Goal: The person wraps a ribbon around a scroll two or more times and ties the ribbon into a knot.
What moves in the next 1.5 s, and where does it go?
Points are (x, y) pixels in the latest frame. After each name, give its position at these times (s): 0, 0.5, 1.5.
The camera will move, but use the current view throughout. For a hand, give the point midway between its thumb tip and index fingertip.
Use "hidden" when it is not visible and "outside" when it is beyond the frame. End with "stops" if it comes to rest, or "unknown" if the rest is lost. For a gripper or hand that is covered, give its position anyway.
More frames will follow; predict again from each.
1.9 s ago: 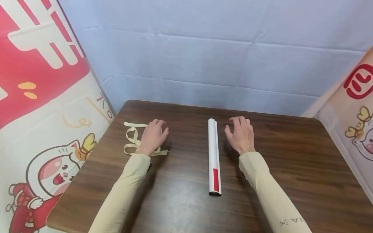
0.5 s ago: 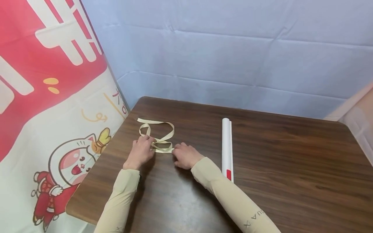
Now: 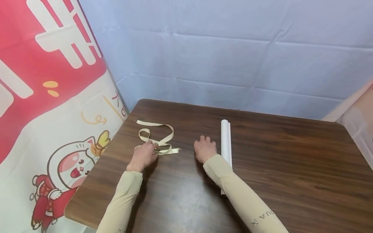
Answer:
left hand: (162, 152) (164, 157) (159, 142)
right hand: (202, 150) (180, 156) (208, 174)

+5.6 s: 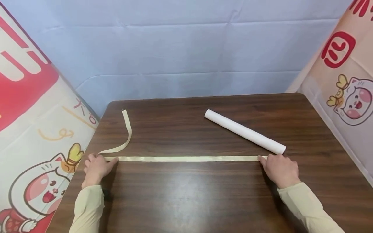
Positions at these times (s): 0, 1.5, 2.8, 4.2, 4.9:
cream satin ribbon: (172, 159) (184, 155) (193, 155) stops
left hand: (115, 160) (122, 156) (114, 150) (158, 156) (164, 158)
right hand: (270, 164) (298, 153) (312, 150) (250, 134) (249, 132)

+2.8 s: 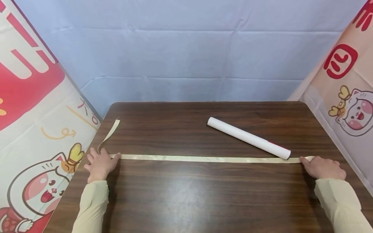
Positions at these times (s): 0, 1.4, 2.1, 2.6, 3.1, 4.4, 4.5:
white rolled paper scroll: (248, 138) (247, 137) (246, 137) (245, 138) (244, 138) (239, 127) (239, 126)
left hand: (116, 152) (160, 159) (166, 161) (167, 162) stops
right hand: (314, 158) (252, 140) (251, 138) (251, 139) (250, 142) (248, 136) (247, 135)

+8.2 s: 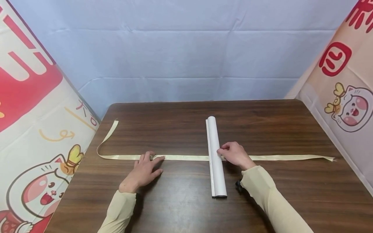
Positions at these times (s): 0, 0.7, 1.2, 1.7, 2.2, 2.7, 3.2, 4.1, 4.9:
left hand: (168, 163) (151, 155) (111, 151) (104, 156) (103, 157) (102, 152) (101, 148) (102, 148) (96, 151)
right hand: (225, 150) (256, 145) (313, 151) (317, 158) (317, 158) (314, 157) unknown

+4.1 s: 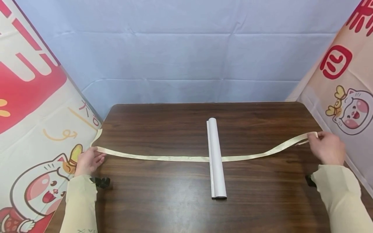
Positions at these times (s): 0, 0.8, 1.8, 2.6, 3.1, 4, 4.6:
left hand: (103, 148) (98, 151) (103, 152) (107, 152) (126, 138) (188, 136) (165, 126)
right hand: (316, 136) (331, 117) (310, 95) (245, 86) (210, 105) (187, 130) (207, 127)

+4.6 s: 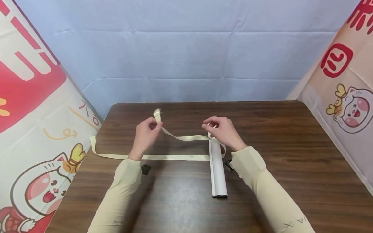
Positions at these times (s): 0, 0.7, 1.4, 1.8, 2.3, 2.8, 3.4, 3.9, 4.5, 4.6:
left hand: (166, 124) (143, 125) (131, 132) (124, 138) (124, 142) (124, 145) (123, 145) (122, 146) (123, 147) (122, 149)
right hand: (207, 126) (235, 143) (236, 147) stops

